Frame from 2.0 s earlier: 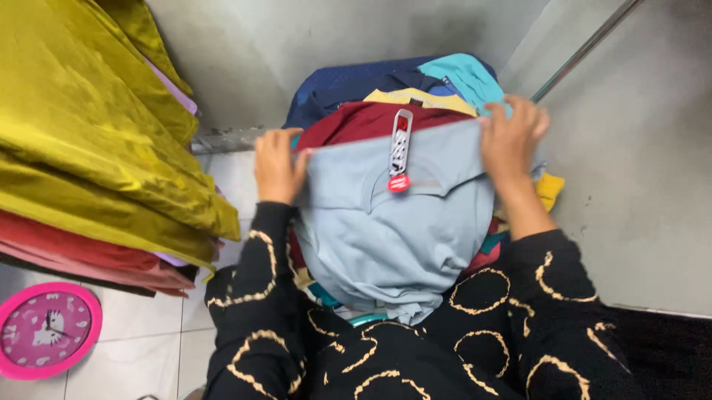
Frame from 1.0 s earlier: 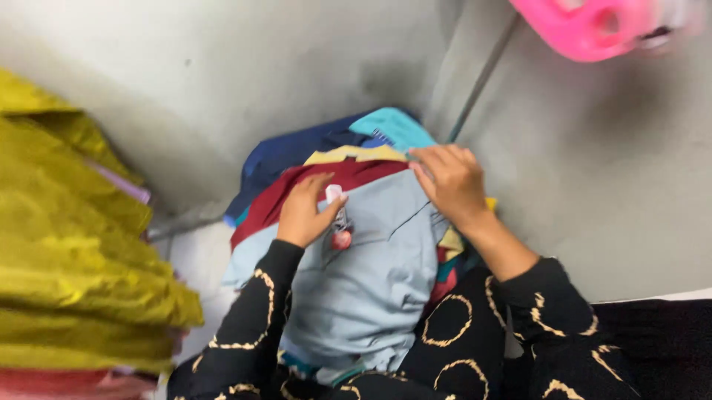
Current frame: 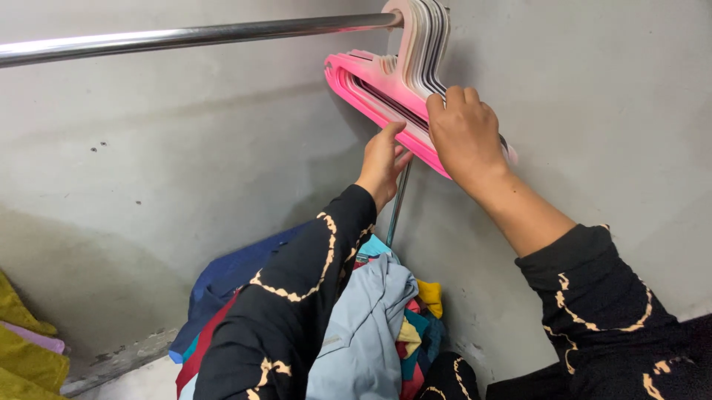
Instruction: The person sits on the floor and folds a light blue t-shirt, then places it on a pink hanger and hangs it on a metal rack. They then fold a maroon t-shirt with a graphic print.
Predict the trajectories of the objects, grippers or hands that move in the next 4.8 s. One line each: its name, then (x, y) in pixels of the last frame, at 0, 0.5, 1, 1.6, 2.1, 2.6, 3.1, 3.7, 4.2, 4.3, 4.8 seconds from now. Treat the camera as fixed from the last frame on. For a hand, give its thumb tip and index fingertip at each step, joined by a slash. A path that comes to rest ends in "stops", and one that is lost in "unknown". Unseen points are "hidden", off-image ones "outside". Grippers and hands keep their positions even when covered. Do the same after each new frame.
light blue t-shirt: (362, 328) (362, 328) (362, 328) (362, 328) (362, 328) (331, 381) (326, 392) (314, 396) outside outside outside
pink plastic hanger: (387, 98) (395, 89) (318, 193) (314, 307) (311, 288) (314, 252) (313, 257) (309, 266) (376, 282) (387, 284) (383, 299)
left hand: (398, 123)/(405, 127) (397, 110)/(399, 114) (240, 186)/(245, 184) (255, 345)/(239, 352) (258, 345)/(211, 354) (326, 311)/(308, 294) (348, 341)/(343, 334) (356, 382)/(358, 365) (305, 356)/(293, 355) (302, 357)/(291, 359) (285, 360)/(283, 359)
right hand: (445, 115)/(442, 112) (465, 111)/(470, 111) (414, 203)/(400, 188) (380, 280)/(374, 273) (375, 280)/(373, 273) (371, 269)/(374, 264) (370, 272)/(375, 267) (371, 275)/(374, 270) (434, 256)/(434, 255) (445, 257)/(444, 255) (438, 274)/(433, 267)

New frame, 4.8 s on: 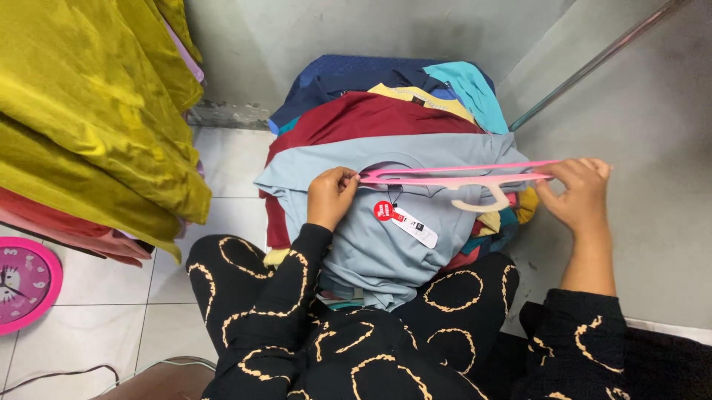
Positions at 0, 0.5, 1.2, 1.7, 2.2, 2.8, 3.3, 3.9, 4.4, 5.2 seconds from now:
pink plastic hanger: (462, 178) (377, 171) (360, 172) (363, 168) (365, 168) (368, 170) (367, 175) (366, 177) (369, 185) (381, 180)
left hand: (355, 179)/(353, 178) (370, 169)/(368, 168) (371, 168)/(369, 162) (378, 169)/(365, 168) (374, 180)/(374, 175) (357, 176)/(367, 170) (348, 187)/(359, 172) (345, 188)/(359, 176) (349, 184)/(363, 181) (357, 188)/(374, 179)
right hand: (540, 180)/(539, 171) (471, 175)/(468, 170) (425, 177)/(423, 172) (421, 176)/(418, 169) (414, 177)/(410, 171) (415, 178)/(416, 163) (440, 192)/(440, 188) (441, 189)/(443, 185) (478, 175)/(466, 165) (438, 183)/(431, 172)

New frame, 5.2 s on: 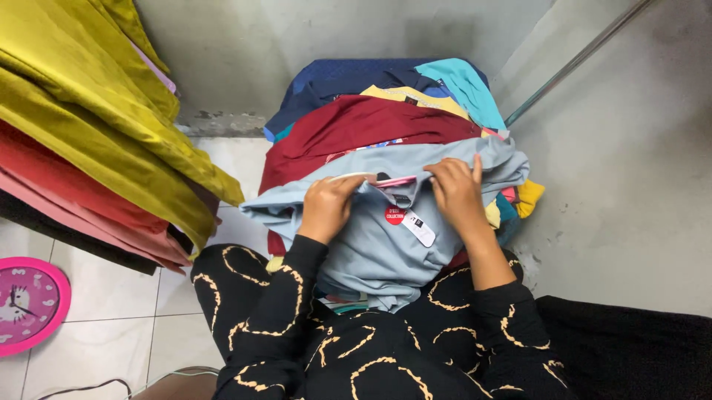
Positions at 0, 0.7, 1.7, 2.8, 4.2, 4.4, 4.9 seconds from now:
light blue t-shirt: (387, 224) (386, 229) (386, 191) (387, 181) stops
pink plastic hanger: (373, 181) (396, 161) (382, 86) (376, 84) stops
left hand: (350, 191)/(366, 180) (326, 186)/(323, 173) (308, 115)/(297, 115) (368, 195)/(344, 150) (356, 213)/(348, 213) (357, 179)/(351, 158) (356, 168)/(328, 139)
right hand: (432, 180)/(424, 170) (459, 152)/(456, 140) (442, 97)/(444, 85) (391, 159)/(408, 128) (411, 224)/(425, 219) (394, 169)/(395, 156) (435, 145)/(459, 126)

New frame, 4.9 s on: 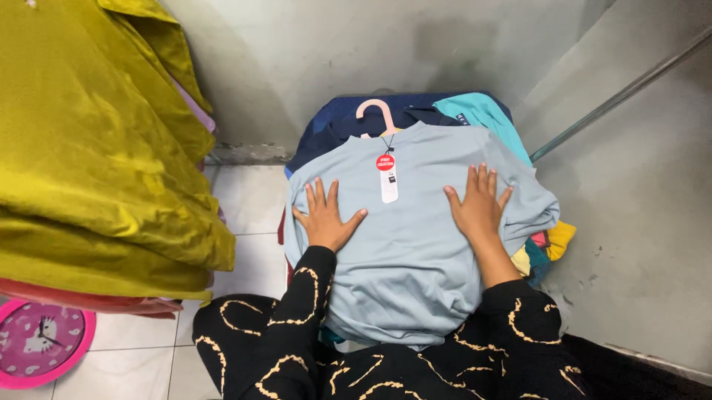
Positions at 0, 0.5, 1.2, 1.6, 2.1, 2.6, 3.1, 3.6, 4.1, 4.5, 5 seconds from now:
light blue t-shirt: (403, 228) (403, 228) (403, 228) (403, 228) (403, 228) (403, 228) (403, 228) (403, 228) (403, 228) (401, 227) (381, 257)
pink plastic hanger: (389, 129) (389, 129) (389, 129) (389, 129) (389, 129) (389, 129) (389, 129) (389, 129) (389, 129) (381, 128) (363, 185)
left hand: (366, 213)/(338, 183) (375, 201)/(348, 170) (369, 193)/(338, 167) (372, 212)/(344, 174) (394, 246)/(369, 198) (379, 279)/(351, 220) (387, 237)/(364, 198) (376, 211)/(350, 176) (366, 199)/(342, 172) (385, 189)/(364, 156) (428, 207)/(361, 189)
right hand: (446, 189)/(470, 169) (416, 180)/(436, 153) (423, 161)/(440, 138) (425, 178)/(452, 147) (397, 213)/(428, 179) (406, 251)/(436, 208) (385, 223)/(407, 188) (386, 197)/(403, 165) (435, 143)/(440, 120) (446, 133)/(456, 119) (435, 235)/(440, 224)

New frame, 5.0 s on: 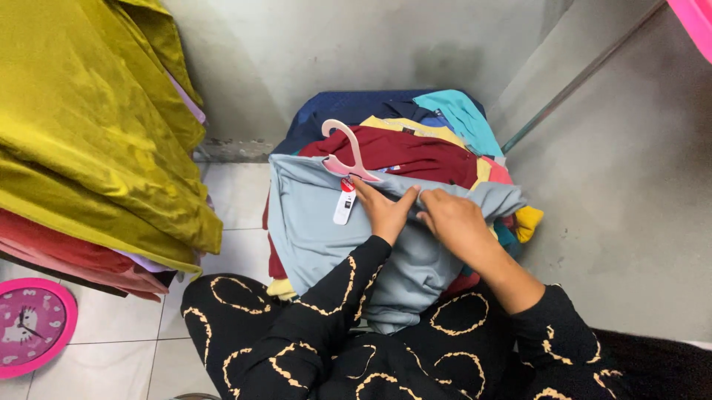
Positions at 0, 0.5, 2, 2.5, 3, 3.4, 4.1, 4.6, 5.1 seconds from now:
light blue t-shirt: (373, 239) (382, 244) (397, 221) (397, 224) (406, 226) (404, 227) (394, 222) stops
pink plastic hanger: (354, 169) (369, 150) (369, 149) (369, 149) (382, 160) (382, 157) (369, 149) (372, 147) (377, 144)
left hand: (417, 192)/(353, 176) (389, 223)/(366, 162) (351, 243)/(356, 233) (319, 261)/(327, 263) (252, 229)/(261, 227) (309, 201)/(313, 185) (315, 188)/(307, 183) (296, 195)/(284, 191) (297, 198)/(286, 195)
right hand: (423, 216)/(428, 206) (434, 172)/(428, 160) (459, 204)/(474, 208) (468, 216)/(471, 206) (530, 213)/(521, 207) (478, 183)/(475, 171) (393, 154)/(394, 147) (438, 130)/(437, 126) (446, 136)/(454, 124)

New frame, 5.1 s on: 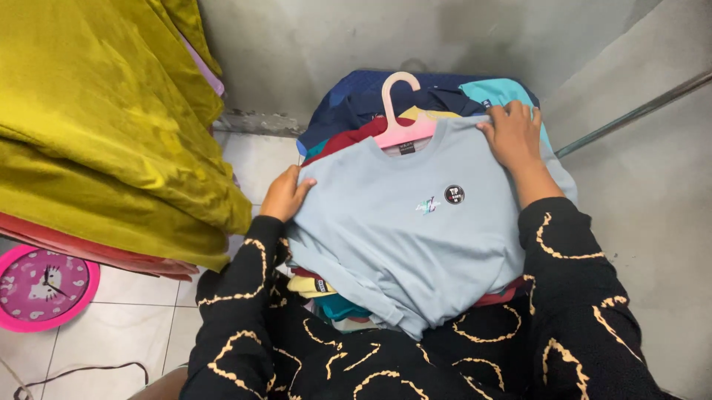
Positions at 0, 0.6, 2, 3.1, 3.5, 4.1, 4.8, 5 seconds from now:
left hand: (313, 182)/(302, 176) (395, 203)/(380, 171) (410, 258)/(394, 195) (402, 242)/(376, 189) (394, 203)/(366, 163) (371, 208)/(342, 170) (401, 260)/(381, 199) (399, 266)/(375, 202)
right hand: (480, 127)/(491, 115) (405, 174)/(416, 147) (407, 224)/(434, 181) (468, 178)/(500, 157) (445, 149)/(472, 122) (472, 162)/(499, 133) (392, 238)/(415, 193) (408, 241)/(443, 189)

